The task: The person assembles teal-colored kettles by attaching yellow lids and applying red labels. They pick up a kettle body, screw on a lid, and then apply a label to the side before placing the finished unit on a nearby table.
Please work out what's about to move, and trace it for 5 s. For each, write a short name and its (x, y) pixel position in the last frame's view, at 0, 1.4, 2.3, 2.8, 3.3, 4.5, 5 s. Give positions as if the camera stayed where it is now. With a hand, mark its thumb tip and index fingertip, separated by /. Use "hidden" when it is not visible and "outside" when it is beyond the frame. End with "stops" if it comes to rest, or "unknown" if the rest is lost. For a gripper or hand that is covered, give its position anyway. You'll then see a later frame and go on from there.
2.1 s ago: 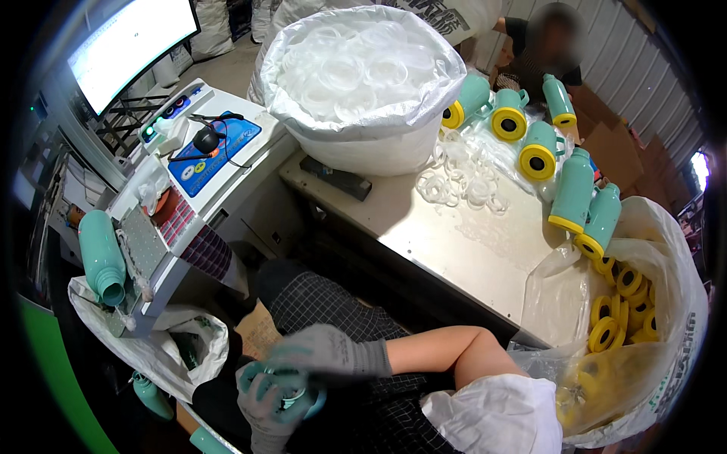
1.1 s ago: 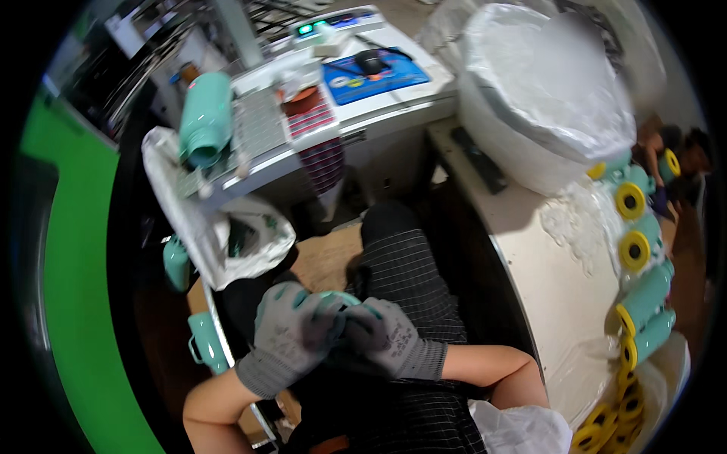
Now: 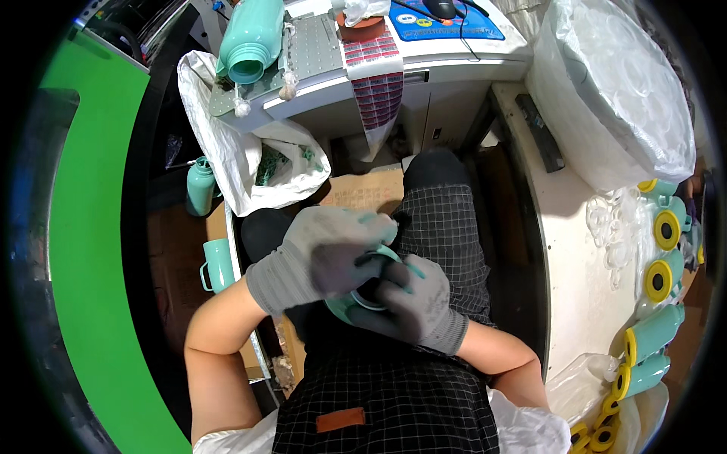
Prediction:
teal kettle body: (363, 289) (474, 204) (473, 212) (484, 195) (462, 69) (257, 32) (257, 32)
teal kettle body: (252, 37) (252, 37) (252, 37) (252, 37) (241, 57) (324, 275) (351, 261)
small red label: hidden (351, 78) (442, 178) (468, 157) (416, 29) hidden hidden
left hand: (376, 260)/(387, 234) (357, 88)/(347, 75) (428, 177)/(432, 173) (341, 162)/(317, 143) (247, 109)/(225, 76) (330, 274)/(300, 229) (324, 216)/(329, 174)
right hand: (360, 315)/(383, 297) (497, 283)/(526, 244) (473, 290)/(521, 258) (516, 273)/(538, 234) (493, 145)/(539, 106) (334, 165)/(343, 108) (577, 303)/(605, 300)

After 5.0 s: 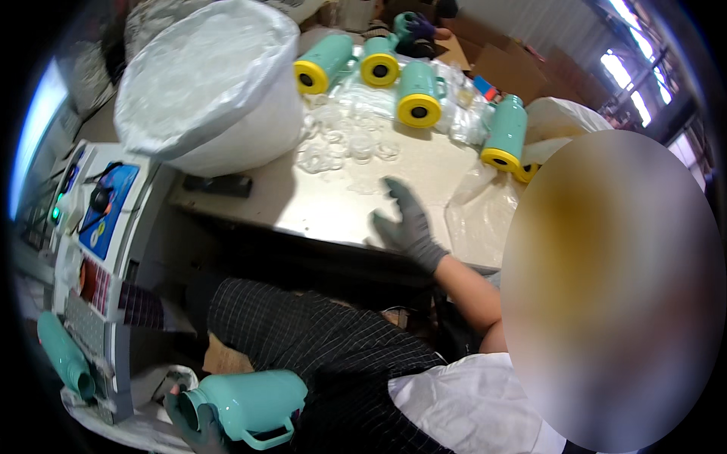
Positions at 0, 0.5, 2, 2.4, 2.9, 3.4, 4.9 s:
teal kettle body: (248, 405) (242, 395) (227, 376) (269, 363) (433, 86) hidden (474, 96)
teal kettle body: outside outside outside outside outside outside (253, 384)
yellow round lid: hidden (545, 228) (240, 314) (284, 280) (418, 132) hidden (474, 120)
left hand: (198, 408)/(172, 384) (198, 382)/(172, 361) (206, 432)/(201, 419) (274, 432)/(239, 429) (259, 383)/(226, 360) (227, 422)/(202, 433) (281, 378)/(233, 383)
right hand: (379, 214)/(391, 180) (534, 231)/(550, 226) (268, 324)/(247, 300) (298, 265)/(283, 287) (444, 121)/(433, 107) (376, 180)/(354, 187) (289, 344)/(303, 358)

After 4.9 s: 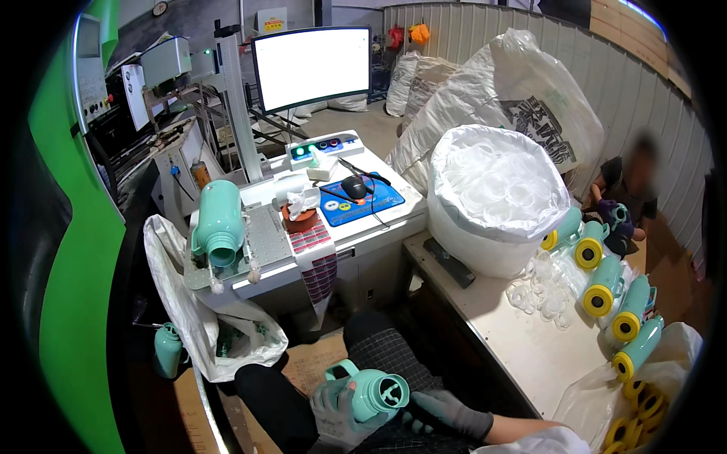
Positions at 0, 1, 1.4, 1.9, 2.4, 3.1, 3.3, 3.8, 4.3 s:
teal kettle body: (370, 394) (324, 393) (340, 405) (351, 396) (362, 396) (355, 395) (347, 399) (340, 405) (351, 408)
translucent sealing ring: hidden hidden hidden hidden (541, 295) (352, 385) (341, 389) hidden hidden
teal plastic sprue: (391, 393) (465, 341) (324, 321) hidden hidden hidden hidden hidden hidden
left hand: (382, 408)/(360, 381) (354, 402)/(325, 360) (381, 418)/(367, 378) (360, 404)/(351, 363) (378, 402)/(365, 366) (365, 397)/(351, 381) (358, 401)/(341, 391) (341, 379)/(338, 368) (344, 376)/(347, 366)
right hand: (412, 394)/(403, 411) (451, 358)/(452, 334) (302, 333)/(306, 292) (519, 334)/(521, 330) (529, 301)/(532, 300) (364, 391)/(362, 373) (358, 416)/(347, 386) (352, 410)/(349, 391) (351, 412)/(368, 396)

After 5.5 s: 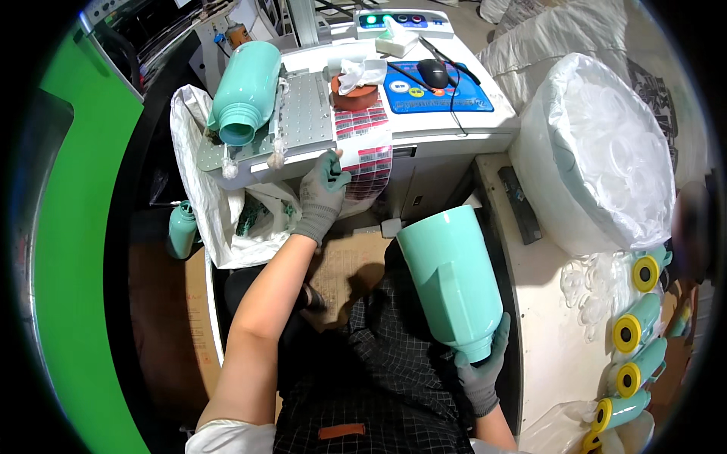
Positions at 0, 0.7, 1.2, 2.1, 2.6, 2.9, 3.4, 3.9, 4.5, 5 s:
teal kettle body: (245, 91) (245, 91) (245, 91) (223, 278) (307, 352) (323, 347) (337, 346) (358, 357) (354, 355) (343, 306)
teal kettle body: (452, 281) (447, 287) (440, 289) (362, 128) (241, 87) (254, 78) (243, 94) stops
yellow round lid: hidden hidden hidden hidden hidden hidden hidden hidden (558, 347) (451, 300)
small red label: (342, 157) (414, 258) (409, 261) (314, 87) hidden hidden hidden hidden hidden hidden
left hand: (345, 176)/(336, 155) (398, 254)/(404, 255) (392, 259)/(382, 254) (255, 316)/(206, 253) (315, 357)/(289, 313) (324, 357)/(301, 315) (291, 330)/(285, 285) (319, 317)/(318, 270) (348, 344)/(337, 299) (255, 303)/(271, 296)
right hand: (454, 356)/(503, 314) (438, 359)/(493, 321) (429, 359)/(486, 326) (382, 204)/(428, 139) (244, 142)/(225, 102) (244, 146)/(229, 100) (483, 306)/(517, 284) (580, 444)/(583, 448) (565, 365)/(571, 353) (440, 315)/(460, 294)

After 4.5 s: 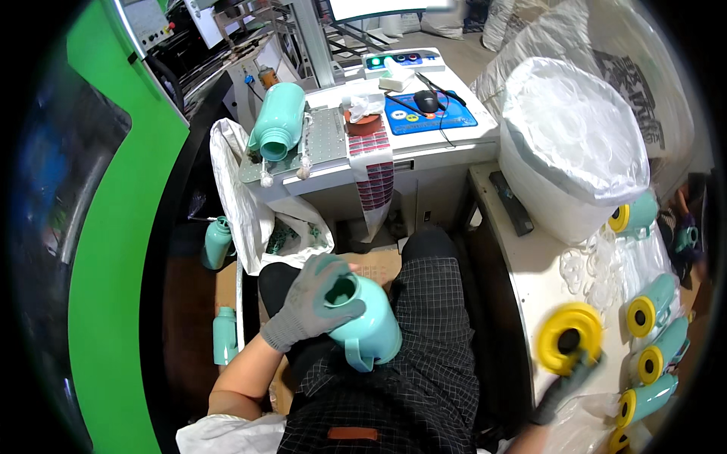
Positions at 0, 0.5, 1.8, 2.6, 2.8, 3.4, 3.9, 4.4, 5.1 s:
teal kettle body: (362, 320) (356, 287) (374, 313) (652, 251) stops
teal kettle body: (225, 336) (225, 336) (225, 336) (225, 336) (225, 336) (225, 336) (206, 279) (375, 308) (378, 331)
yellow round lid: (569, 338) (456, 289) (442, 285) (642, 257) stops
teal plastic sprue: hidden hidden hidden hidden hidden hidden hidden (390, 293) (441, 288)
left hand: (357, 307)/(350, 266) (282, 287)/(297, 284) (318, 333)/(314, 299) (384, 320)/(379, 283) (367, 318)/(353, 285) (231, 355)/(231, 365) (222, 314)/(227, 313) (318, 327)/(299, 291) (433, 363)/(444, 296)
right hand: (577, 353)/(582, 343) (445, 300)/(461, 279) (456, 287)/(436, 290) (620, 257)/(617, 242) (410, 342)/(381, 324) (268, 315)/(249, 301) (360, 219)/(348, 218) (380, 312)/(395, 247) (437, 358)/(439, 339)

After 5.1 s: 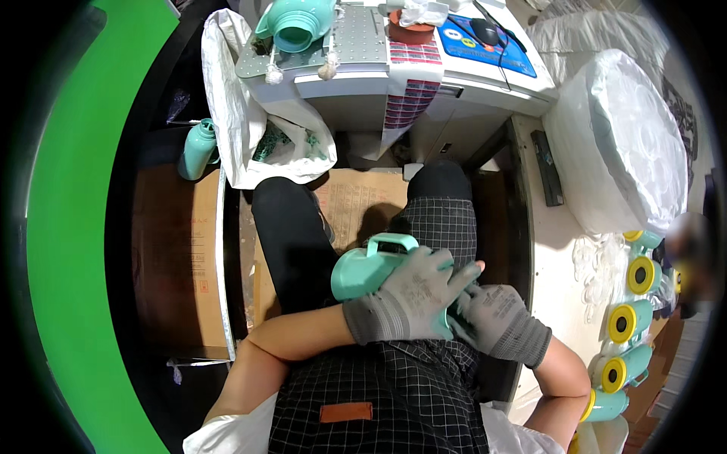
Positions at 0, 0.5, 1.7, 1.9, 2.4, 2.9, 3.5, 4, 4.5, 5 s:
teal kettle body: (389, 279) (371, 282) (349, 284) (368, 274) (392, 274) (400, 285) (379, 263) (371, 285) (388, 292) (480, 261)
translucent sealing ring: hidden hidden hidden hidden (607, 284) (405, 264) hidden hidden (416, 291) hidden
teal plastic sprue: (496, 261) (542, 267) hidden hidden hidden hidden hidden hidden hidden hidden
left hand: (451, 330)/(480, 261) (405, 316)/(401, 246) (368, 330)/(362, 257) (358, 297)/(359, 227) (388, 294)/(408, 238) (396, 277)/(400, 254) (375, 291)/(381, 263) (381, 241)/(379, 229) (412, 263)/(426, 234) (413, 154)/(402, 135)
right hand: (456, 325)/(460, 304) (522, 252)/(522, 237) (381, 173)/(374, 178) (490, 240)/(489, 237) (591, 285)/(592, 281) (436, 238)/(431, 209) (388, 300)/(400, 262) (378, 294)/(388, 275) (397, 312)/(426, 304) (531, 315)/(517, 295)

